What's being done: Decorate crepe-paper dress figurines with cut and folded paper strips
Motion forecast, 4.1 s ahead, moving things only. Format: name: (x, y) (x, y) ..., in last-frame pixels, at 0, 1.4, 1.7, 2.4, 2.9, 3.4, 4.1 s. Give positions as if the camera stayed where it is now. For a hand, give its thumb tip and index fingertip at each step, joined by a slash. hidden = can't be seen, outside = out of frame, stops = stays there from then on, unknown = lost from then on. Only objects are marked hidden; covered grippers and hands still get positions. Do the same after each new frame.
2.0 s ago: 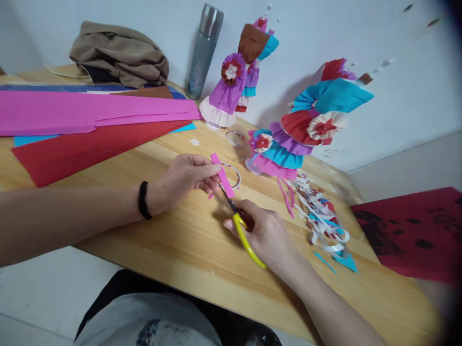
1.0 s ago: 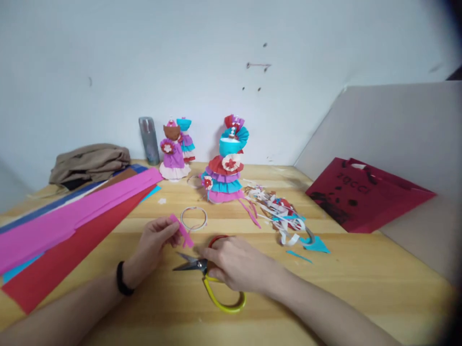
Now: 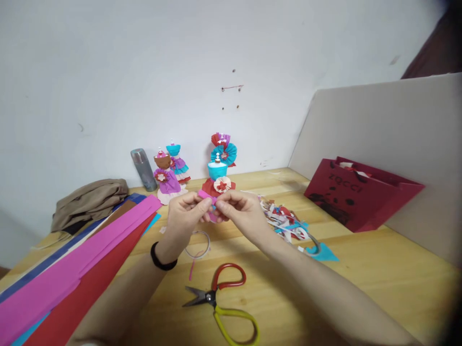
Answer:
pink crepe-paper strip: (209, 201) (224, 212) (221, 215) (222, 215) (217, 217) (221, 219) (221, 219)
left hand: (213, 199)/(211, 208) (225, 214)/(216, 227) (227, 220)/(219, 230) (224, 216)/(219, 227) (226, 213)/(222, 225) (231, 220)/(225, 229) (232, 223)/(222, 231)
right hand: (211, 202)/(216, 210) (221, 214)/(219, 217) (224, 209)/(223, 214) (222, 214)/(219, 217) (224, 207)/(218, 209) (225, 211)/(219, 213) (222, 210)/(234, 221)

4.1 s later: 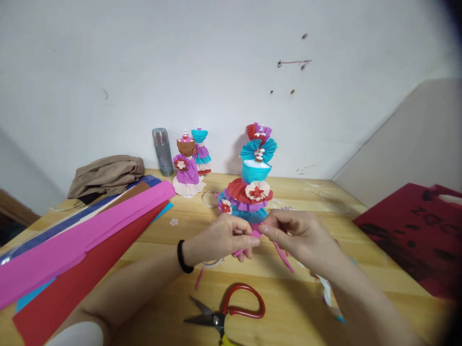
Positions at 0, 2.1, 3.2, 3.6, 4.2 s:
pink crepe-paper strip: (251, 235) (249, 235) (222, 205) (208, 210) (202, 234)
left hand: (267, 245)/(250, 250) (250, 232)/(246, 240) (225, 206)/(216, 219) (210, 211)/(201, 220) (211, 232)/(206, 241)
right hand: (256, 225)/(269, 242) (258, 222)/(272, 234) (239, 276)/(240, 285) (268, 280)/(257, 280) outside/(214, 319)

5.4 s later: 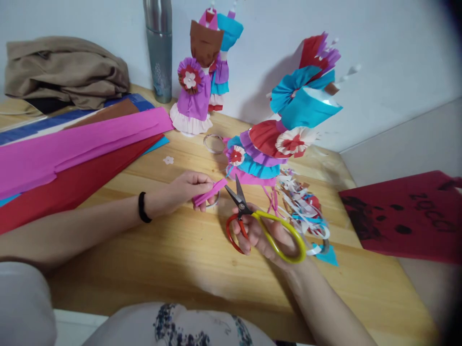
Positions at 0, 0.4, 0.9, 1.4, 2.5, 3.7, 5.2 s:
scissors with red and yellow handles: (245, 210) (243, 214) (238, 219) (245, 216) (202, 233) stops
pink crepe-paper strip: (211, 191) (214, 193) (211, 201) (215, 195) (229, 181) (276, 77) (281, 77)
pink crepe-paper strip: hidden hidden hidden hidden hidden (350, 116) (351, 43)
left hand: (218, 186)/(212, 201) (223, 199)/(216, 205) (225, 195)/(218, 207) (222, 205)/(216, 210) (241, 191)/(228, 190) (303, 73)/(279, 85) (311, 83)/(300, 85)
right hand: (275, 225)/(235, 216) (257, 227)/(231, 216) (248, 231)/(225, 220) (262, 224)/(235, 222) (236, 198)/(236, 187) (347, 111)/(354, 105) (334, 53)/(340, 48)

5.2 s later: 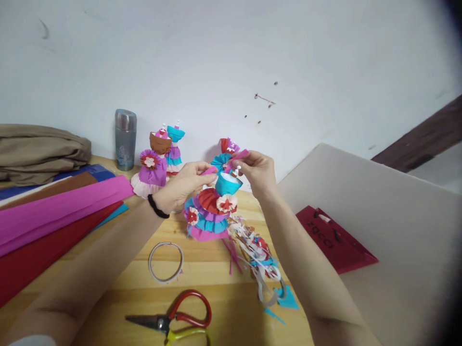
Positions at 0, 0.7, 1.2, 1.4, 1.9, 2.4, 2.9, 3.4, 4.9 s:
pink crepe-paper strip: (236, 159) (233, 165) (231, 169) (230, 169) (232, 169) (230, 170) (229, 174) (230, 177) (229, 178)
left hand: (223, 177)/(220, 176) (222, 176)/(221, 177) (229, 185)/(228, 177) (229, 184)/(226, 179) (228, 186)/(226, 178) (226, 188)/(225, 181) (226, 189)/(223, 182) (224, 188)/(223, 182) (223, 184)/(223, 174)
right hand: (231, 161)/(233, 159) (228, 170)/(228, 169) (230, 174)/(225, 171) (232, 178)/(225, 173) (230, 170)/(228, 170) (228, 174)/(220, 177) (231, 174)/(221, 173) (230, 171)/(225, 162) (227, 179)/(218, 171)

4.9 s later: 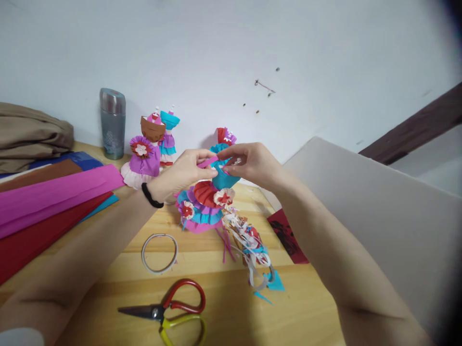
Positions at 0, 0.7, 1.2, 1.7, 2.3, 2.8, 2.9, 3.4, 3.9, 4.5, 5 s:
scissors with red and yellow handles: (160, 312) (160, 312) (161, 314) (186, 319) (280, 179) (267, 182) (267, 180) (269, 175) (273, 177) (263, 176) (262, 168)
left hand: (219, 175)/(220, 164) (207, 172)/(224, 168) unknown
right hand: (223, 169)/(215, 160) (234, 160)/(228, 147) (190, 341)/(173, 308) (221, 322)/(189, 304) (299, 185)/(287, 174) (291, 183)/(274, 176) (291, 181)/(273, 175) (293, 170)/(279, 164) (295, 172)/(285, 164) (288, 170)/(270, 166) (283, 156)/(272, 158)

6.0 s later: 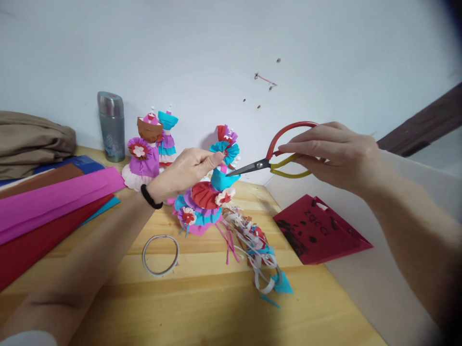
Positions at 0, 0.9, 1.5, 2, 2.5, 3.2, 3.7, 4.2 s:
scissors with red and yellow handles: (266, 163) (203, 311) (186, 327) (191, 323) stops
pink crepe-paper strip: hidden (190, 145) (245, 219) (237, 208) (255, 207) (249, 217) (264, 191) (252, 155)
left hand: (230, 153)/(216, 176) (192, 90)/(220, 143) (273, 186)/(259, 236) (264, 190)/(244, 218) (266, 218)/(247, 226) (266, 198)/(245, 220) (232, 163)/(229, 165) (245, 158)/(240, 161)
right hand: (288, 153)/(278, 154) (216, 297)/(208, 298) (205, 311)/(202, 310) (245, 201)/(247, 205) (251, 208)/(252, 210) (253, 207)/(245, 211) (263, 187)/(265, 186) (256, 152)/(255, 151)

